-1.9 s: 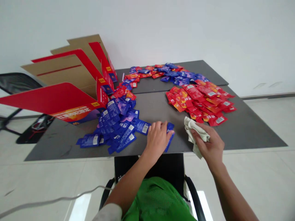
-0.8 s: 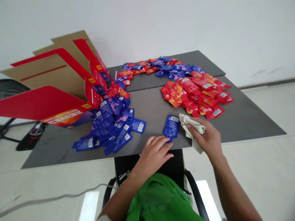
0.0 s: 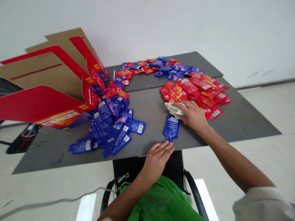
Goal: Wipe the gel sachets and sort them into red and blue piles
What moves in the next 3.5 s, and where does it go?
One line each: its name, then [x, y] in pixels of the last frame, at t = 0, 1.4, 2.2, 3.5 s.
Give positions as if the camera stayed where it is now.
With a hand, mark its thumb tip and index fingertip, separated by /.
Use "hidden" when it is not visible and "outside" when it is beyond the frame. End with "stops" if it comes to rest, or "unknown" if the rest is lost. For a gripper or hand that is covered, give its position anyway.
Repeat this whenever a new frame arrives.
white cloth: [175, 110] [182, 133] [191, 134] [199, 132]
blue gel sachet: [171, 128] [172, 127] [171, 127] [103, 109]
left hand: [169, 153]/[175, 149] [176, 142]/[171, 137] [165, 137]/[169, 132] [93, 108]/[99, 102]
right hand: [177, 114]/[172, 106] [177, 129]/[174, 128] [188, 127]/[179, 123] [199, 131]/[197, 126]

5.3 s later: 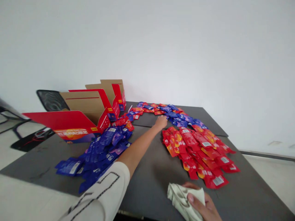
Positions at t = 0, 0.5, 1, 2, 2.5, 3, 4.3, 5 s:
white cloth: [185, 200] hidden hidden [193, 194] [183, 188] [145, 164] [146, 182] [171, 178]
blue gel sachet: hidden hidden [163, 122] [148, 178] [149, 179] [150, 181] [149, 173] [149, 181]
left hand: [170, 123]/[168, 119] [170, 119]/[168, 115] [161, 122]/[159, 121] [145, 194]/[147, 177] [153, 220]/[158, 204] [150, 219]/[157, 206] [149, 218]/[156, 212] [151, 175]/[149, 164]

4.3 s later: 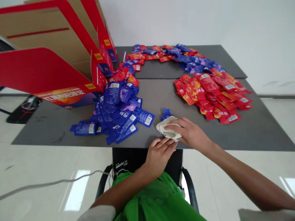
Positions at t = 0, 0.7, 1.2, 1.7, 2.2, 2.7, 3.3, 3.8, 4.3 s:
white cloth: [168, 128] [199, 122] [204, 132] [206, 131] [206, 131] [171, 124] [172, 132] [197, 117] [208, 130]
blue gel sachet: [167, 122] [171, 127] [169, 126] [180, 121] [175, 127] [172, 128] [174, 123] [175, 122] [176, 120]
left hand: [174, 149]/[179, 145] [173, 122]/[168, 114] [171, 118]/[167, 109] [179, 110]/[181, 109] [176, 150]/[176, 144] [174, 152]/[179, 147] [175, 150]/[180, 147] [185, 137]/[180, 125] [180, 129]/[173, 123]
right hand: [173, 133]/[165, 128] [196, 121]/[198, 113] [204, 130]/[206, 124] [205, 129]/[208, 123] [205, 128]/[207, 121] [176, 128]/[169, 123] [178, 134]/[169, 129] [195, 117]/[197, 107] [206, 126]/[208, 119]

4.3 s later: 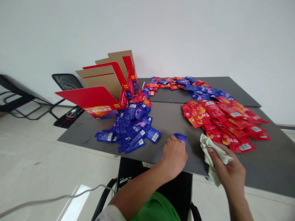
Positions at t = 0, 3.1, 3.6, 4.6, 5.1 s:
blue gel sachet: [180, 140] [107, 126] stops
left hand: [184, 149]/[178, 143] [119, 130]/[120, 141] [195, 111]/[192, 120] [170, 84]/[167, 81] [169, 82]/[166, 80]

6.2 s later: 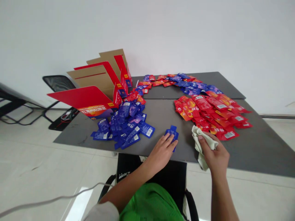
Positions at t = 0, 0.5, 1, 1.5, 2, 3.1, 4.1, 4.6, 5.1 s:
white cloth: [202, 143] [198, 140] [169, 132] [166, 144] [172, 131] [201, 146] [204, 142] [179, 133] [175, 145]
blue gel sachet: [172, 137] [170, 140] [168, 141] [170, 139] [169, 142] [172, 140] [181, 142] [180, 144] [183, 141]
left hand: [173, 150]/[177, 141] [171, 164]/[173, 156] [167, 160]/[171, 156] [167, 160]/[171, 157] [168, 159]/[172, 156] [176, 136]/[171, 128] [178, 169]/[179, 158] [176, 166]/[179, 166] [175, 166]/[178, 169]
right hand: [200, 137]/[204, 134] [195, 135]/[199, 130] [174, 138]/[167, 131] [173, 147]/[164, 141] [176, 136]/[169, 127] [198, 144]/[202, 138] [201, 139]/[205, 133] [184, 140]/[177, 132] [182, 149]/[174, 141]

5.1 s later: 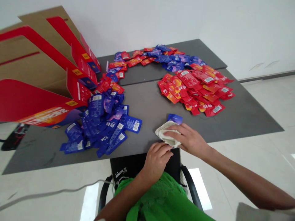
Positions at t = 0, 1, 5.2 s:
left hand: [170, 153]/[174, 155] [183, 134]/[171, 122] [170, 64]/[168, 59]

